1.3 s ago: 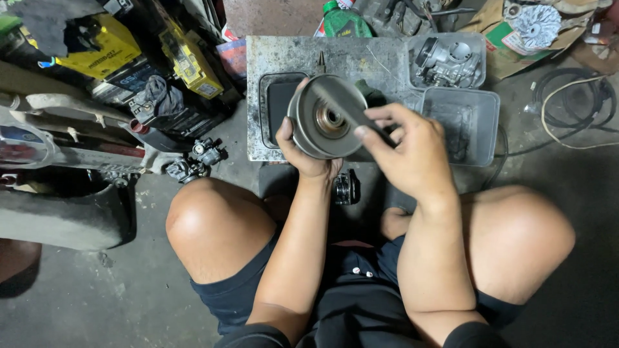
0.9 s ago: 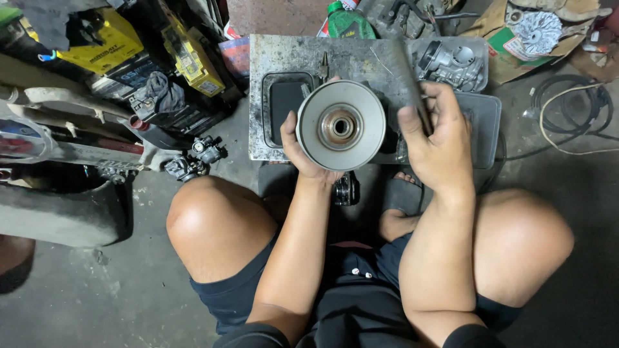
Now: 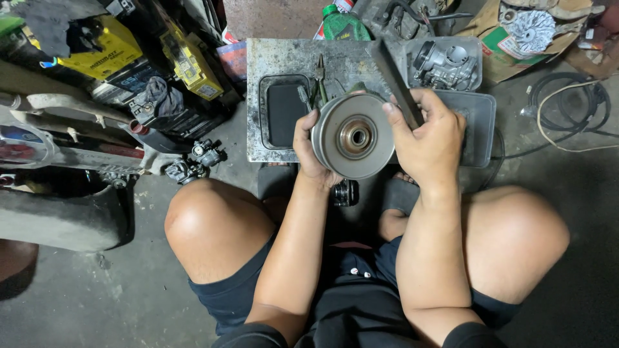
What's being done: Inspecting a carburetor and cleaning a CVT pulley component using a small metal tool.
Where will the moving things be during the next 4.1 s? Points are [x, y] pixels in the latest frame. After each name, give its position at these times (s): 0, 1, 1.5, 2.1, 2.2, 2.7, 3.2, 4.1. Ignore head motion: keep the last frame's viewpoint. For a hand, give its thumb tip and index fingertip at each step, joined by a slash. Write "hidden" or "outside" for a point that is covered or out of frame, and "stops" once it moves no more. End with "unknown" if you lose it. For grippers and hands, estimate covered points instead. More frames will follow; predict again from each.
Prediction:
round metal CVT pulley: [355, 136] [337, 122] [318, 122] [345, 127] [345, 123] [334, 120] [339, 117] [341, 116]
dark-handled wire brush: [398, 85] [404, 77] [378, 103] [407, 85] [408, 82] [386, 89] [367, 136] [369, 131]
left hand: [313, 105]/[354, 91] [275, 125]/[341, 95] [282, 104]/[360, 107] [298, 92]/[351, 94] [284, 91]/[356, 93] [282, 113]/[322, 95] [292, 111]/[329, 96] [298, 111]/[334, 99]
right hand: [388, 106]/[397, 102] [377, 111]/[379, 104] [371, 119]/[380, 107] [385, 111]/[388, 114] [388, 108]/[387, 112] [395, 106]/[390, 105] [364, 147]/[377, 134] [374, 143]/[385, 133]

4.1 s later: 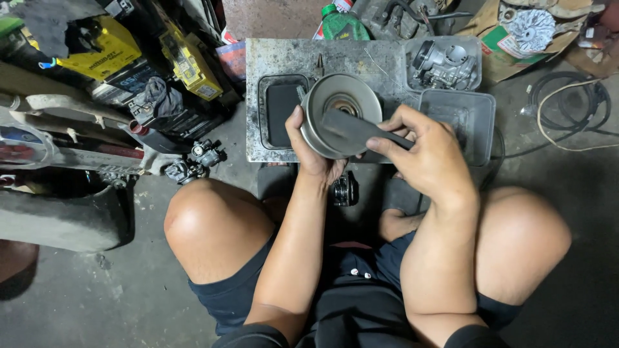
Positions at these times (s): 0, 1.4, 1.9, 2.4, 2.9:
round metal CVT pulley: [340, 116] [325, 114] stops
dark-handled wire brush: [368, 130] [356, 133] [357, 131] [349, 126] [346, 119]
left hand: [296, 111]/[334, 99] [282, 118]/[302, 98] [280, 114]/[296, 87] [276, 115]/[294, 86] [292, 118]/[290, 85]
right hand: [373, 143]/[384, 133] [363, 145]/[372, 134] [364, 144]/[372, 135] [360, 141]/[368, 132] [355, 134]/[364, 128]

